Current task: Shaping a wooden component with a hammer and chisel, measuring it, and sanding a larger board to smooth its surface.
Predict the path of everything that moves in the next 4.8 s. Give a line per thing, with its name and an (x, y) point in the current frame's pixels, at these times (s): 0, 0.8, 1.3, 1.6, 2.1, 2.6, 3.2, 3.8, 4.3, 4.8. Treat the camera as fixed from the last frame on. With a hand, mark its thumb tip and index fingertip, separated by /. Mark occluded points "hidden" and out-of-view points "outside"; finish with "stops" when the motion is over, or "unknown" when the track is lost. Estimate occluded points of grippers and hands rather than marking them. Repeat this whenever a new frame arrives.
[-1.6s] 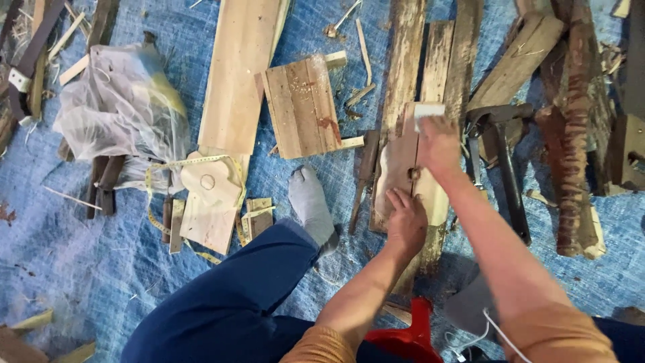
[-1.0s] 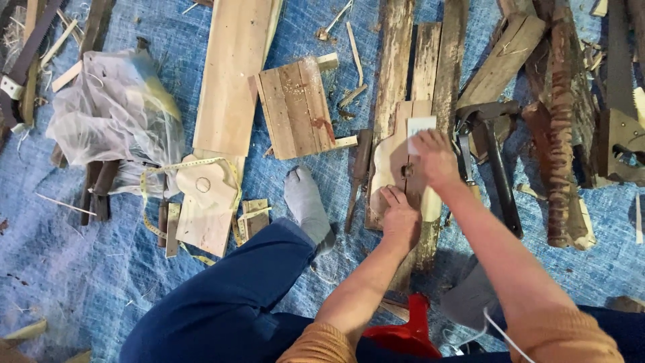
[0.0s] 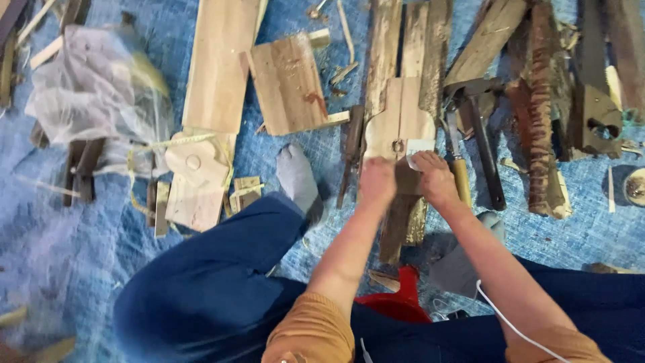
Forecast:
folded sandpaper piece, white back and dark red grit: (420, 150) (420, 148) (415, 151) (410, 160) (420, 146) (391, 184) (394, 177) (397, 172) (392, 181) (394, 165)
left hand: (389, 169)/(388, 167) (387, 177)/(360, 159) (390, 178)/(360, 159) (387, 177)/(363, 164) (377, 172)/(363, 164) (376, 169)/(361, 161) (375, 167)/(361, 161) stops
right hand: (422, 167)/(410, 157) (419, 170)/(408, 155) (416, 173)/(403, 160) (412, 181)/(397, 168) (422, 166)/(407, 157) (398, 196)/(382, 187) (404, 190)/(393, 181) (404, 188)/(393, 178) (392, 194)/(380, 185) (401, 187)/(386, 176)

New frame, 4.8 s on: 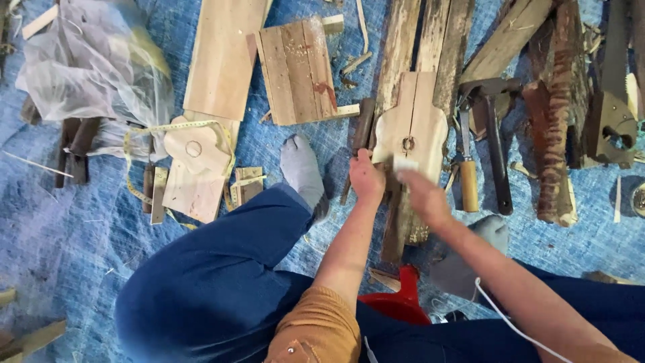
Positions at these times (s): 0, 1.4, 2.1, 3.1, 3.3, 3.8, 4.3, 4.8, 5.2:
folded sandpaper piece, white back and dark red grit: (405, 165) (389, 151) (390, 160) (399, 152) (393, 173) (392, 178) (409, 179) (452, 160) (404, 182)
left hand: (381, 164)/(370, 157) (369, 162)/(373, 158) (368, 162)/(371, 157) (368, 162)/(371, 158) (368, 162)/(371, 158) (369, 159)/(370, 156) (374, 165)/(367, 158) (376, 171)/(371, 159) (373, 136)/(384, 110)
right hand: (410, 188)/(396, 176) (386, 169)/(376, 161) (385, 187)/(378, 182) (385, 176)/(381, 171) (384, 201)/(381, 198) (381, 203)/(380, 202) (404, 206)/(400, 196) (443, 181)/(438, 170) (412, 186)/(407, 178)

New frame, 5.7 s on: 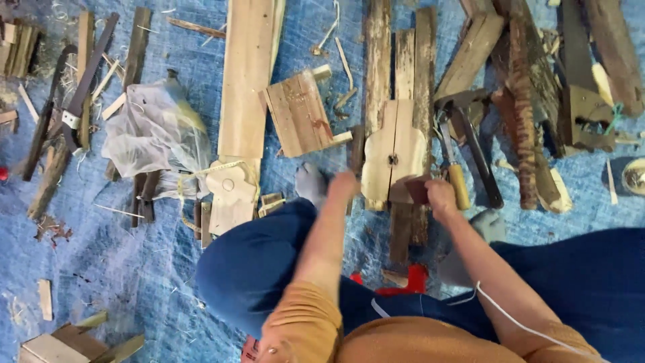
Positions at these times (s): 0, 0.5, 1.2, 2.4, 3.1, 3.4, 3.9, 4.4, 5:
folded sandpaper piece, white back and dark red grit: (418, 190) (417, 176) (428, 149) (426, 170) (420, 172) (421, 173) (430, 164) (441, 168) (449, 170)
wide tapered pale wooden board: (247, 73) (247, 73) (247, 73) (245, 73) (238, 63) (236, 59) (166, 16) (189, 9) (300, 30)
left hand: (360, 179)/(354, 182) (383, 185)/(376, 175) (290, 148)/(289, 144) (264, 155)/(263, 151) (254, 146)/(255, 144) (232, 123)/(237, 122) (115, 41)/(121, 53) outside/(61, 19) outside/(195, 8)
right hand: (431, 184)/(428, 185) (421, 169)/(422, 169) (438, 144)/(444, 141) (435, 161)/(438, 156) (429, 166)/(432, 161) (431, 166)/(433, 169) (437, 158)/(434, 161) (450, 162)/(442, 165) (457, 164)/(449, 165)

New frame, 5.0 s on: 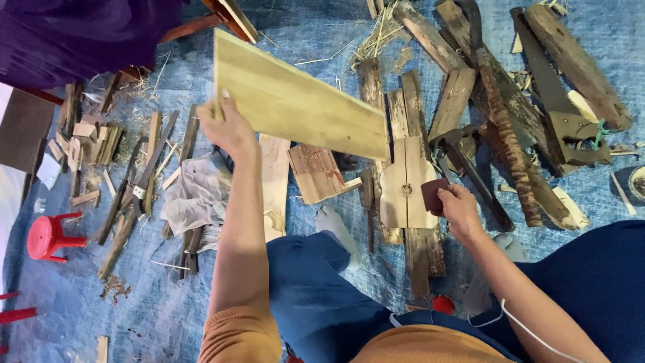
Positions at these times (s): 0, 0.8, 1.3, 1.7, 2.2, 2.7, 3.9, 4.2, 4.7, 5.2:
folded sandpaper piece, white back and dark red grit: (434, 196) (277, 140) (385, 159) (292, 149) (355, 147) (318, 152) (424, 138) (416, 131) (342, 138) (442, 126)
wide tapered pale wooden board: (297, 105) (305, 135) (299, 136) (303, 135) (302, 136) (304, 139) (364, 128) (372, 135) stops
left hand: (225, 92)/(222, 103) (243, 136)/(225, 116) (232, 141)/(216, 121) (236, 139)/(220, 119) (232, 141)/(217, 122) (235, 146)/(221, 127) (301, 136)/(292, 123) (304, 140)/(301, 130) (303, 146)/(298, 135) (299, 146)/(295, 135)
right hand: (439, 189)/(434, 192) (287, 179)/(275, 157) (379, 171)/(374, 156) (304, 180)/(292, 167) (347, 172)/(347, 155) (328, 170)/(328, 155) (434, 152)/(432, 139) (414, 155)/(407, 141) (358, 152)/(350, 143) (446, 144)/(444, 134)

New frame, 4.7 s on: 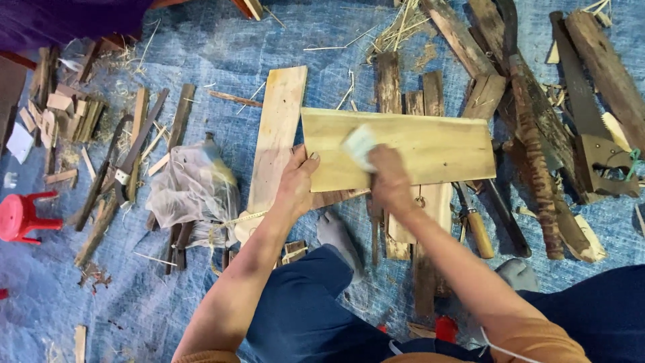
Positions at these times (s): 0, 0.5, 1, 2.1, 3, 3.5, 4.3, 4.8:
folded sandpaper piece, white back and dark red grit: (360, 146) (464, 138) (437, 136) (366, 115) (389, 114) (464, 123) (455, 138) (391, 157)
left hand: (317, 155)/(311, 140) (312, 154)/(307, 140) (317, 152)/(311, 140) (312, 147)/(311, 141) (309, 149)/(308, 142) (304, 150)/(301, 143) (305, 147)/(303, 141) (303, 144)/(300, 140)
right hand: (376, 164)/(368, 152) (466, 158)/(466, 146) (428, 145)/(427, 138) (361, 136)/(352, 126) (384, 132)/(378, 123) (461, 129)/(463, 120) (447, 164)/(449, 141) (386, 176)/(375, 173)

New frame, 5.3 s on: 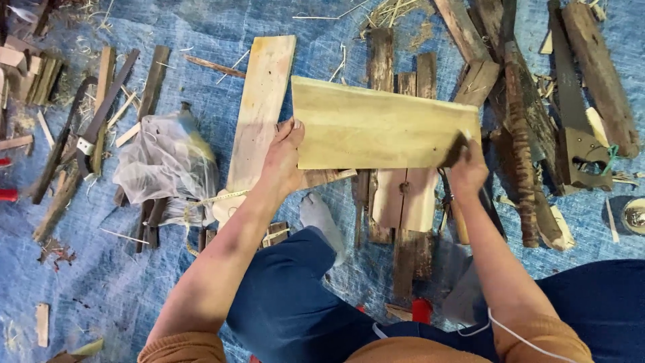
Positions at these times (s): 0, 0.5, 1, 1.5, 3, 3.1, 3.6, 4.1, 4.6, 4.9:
folded sandpaper piece, white back and dark red grit: (465, 140) (382, 141) (449, 132) (368, 142) (470, 102) (409, 102) (482, 113) (323, 124) (466, 142) (388, 130)
right hand: (461, 147)/(463, 140) (369, 181)/(366, 166) (437, 154)/(435, 142) (355, 167)/(353, 151) (461, 123)/(460, 112) (414, 130)/(414, 108) (474, 128)/(468, 117) (329, 146)/(318, 128) (458, 148)/(458, 138) (381, 155)/(377, 140)

